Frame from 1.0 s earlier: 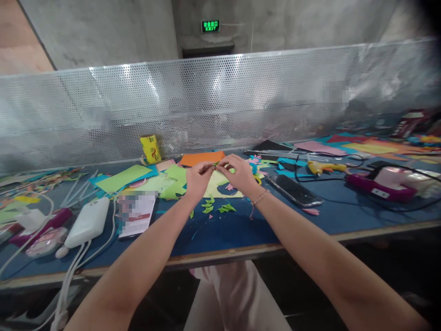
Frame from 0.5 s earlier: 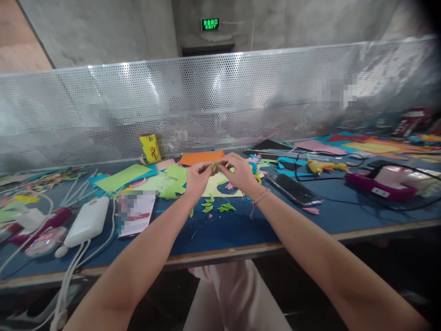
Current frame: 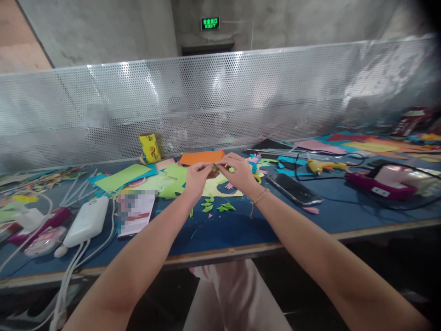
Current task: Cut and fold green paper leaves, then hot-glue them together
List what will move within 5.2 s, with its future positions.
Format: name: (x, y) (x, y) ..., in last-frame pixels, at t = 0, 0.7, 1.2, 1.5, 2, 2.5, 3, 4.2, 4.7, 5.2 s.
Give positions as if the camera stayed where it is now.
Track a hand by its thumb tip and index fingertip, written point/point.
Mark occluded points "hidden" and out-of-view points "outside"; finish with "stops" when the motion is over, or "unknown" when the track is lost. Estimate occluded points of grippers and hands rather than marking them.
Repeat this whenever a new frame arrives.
right hand: (220, 165)/(216, 168) (222, 170)/(212, 170) (228, 158)/(221, 158) (218, 162)/(220, 168) (218, 166)/(220, 172) (218, 170)/(212, 168) (219, 166)/(217, 167) (220, 164)/(219, 165) (221, 164)/(216, 159) (219, 166)/(218, 166)

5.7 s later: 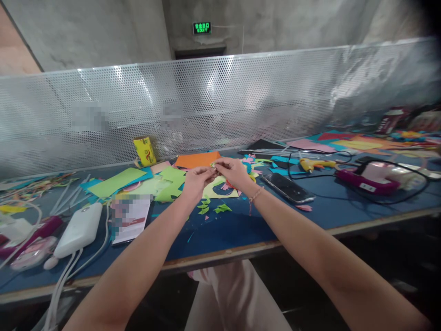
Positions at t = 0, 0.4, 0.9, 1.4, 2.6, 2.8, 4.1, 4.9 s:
small green paper leaf: (214, 167) (214, 166) (212, 170) (210, 172) (197, 163) (194, 162) stops
red-handled scissors: (228, 184) (228, 184) (228, 184) (228, 184) (226, 170) (217, 172) (213, 174) (212, 174)
left hand: (216, 168)/(213, 170) (217, 169)/(215, 171) (216, 170)/(216, 173) (210, 166)/(212, 168) (200, 164)/(195, 163) (198, 162)/(191, 163) stops
right hand: (215, 166)/(212, 166) (218, 161)/(212, 166) (214, 167)/(213, 169) (215, 170)/(212, 172) (216, 171)/(223, 174) (210, 173)/(215, 177) (206, 175)/(212, 184) (203, 177)/(210, 184)

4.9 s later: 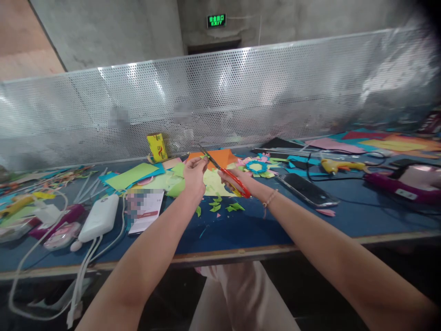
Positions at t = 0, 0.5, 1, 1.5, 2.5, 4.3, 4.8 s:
small green paper leaf: (205, 158) (204, 157) (207, 159) (213, 163) (214, 162) (215, 165) (210, 160)
red-handled scissors: (225, 172) (226, 171) (236, 169) (240, 170) (239, 169) (238, 162) (238, 169)
left hand: (208, 158)/(203, 159) (207, 157)/(202, 158) (210, 160)/(207, 158) (217, 161)/(214, 161) (221, 162)/(217, 165) (220, 163)/(213, 163) (215, 162)/(211, 161)
right hand: (216, 174)/(222, 182) (217, 174)/(227, 181) (229, 172)/(240, 173) (234, 171)/(242, 175) (231, 171)/(240, 172) (228, 168)/(237, 166) (227, 171)/(236, 173)

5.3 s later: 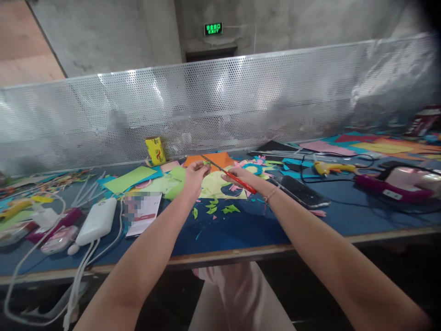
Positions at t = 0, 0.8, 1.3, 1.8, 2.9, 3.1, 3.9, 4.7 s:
small green paper leaf: (207, 165) (207, 165) (208, 165) (212, 167) (220, 172) stops
red-handled scissors: (229, 175) (230, 175) (234, 172) (241, 188) stops
left hand: (210, 165)/(205, 164) (210, 165)/(204, 165) (211, 166)/(208, 162) (215, 167)/(211, 166) (220, 175)/(218, 170) (221, 175)/(219, 171) (221, 176)/(219, 173) (221, 174)/(216, 171)
right hand: (219, 178)/(233, 181) (219, 179)/(235, 181) (223, 173)/(234, 177) (237, 171)/(238, 173) (223, 174)/(222, 173) stops

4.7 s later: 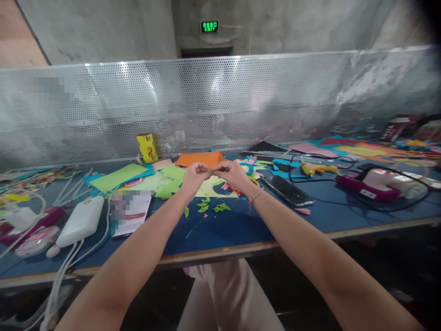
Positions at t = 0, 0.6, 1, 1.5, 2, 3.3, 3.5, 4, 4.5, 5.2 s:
right hand: (214, 173)/(213, 173) (216, 174)/(214, 176) (218, 178)/(212, 183) (220, 172)/(214, 174) (219, 197)/(225, 195) (214, 174)/(215, 171) (213, 173)/(217, 171) (216, 170)/(216, 166) (214, 169)/(214, 167) (214, 170)/(214, 171)

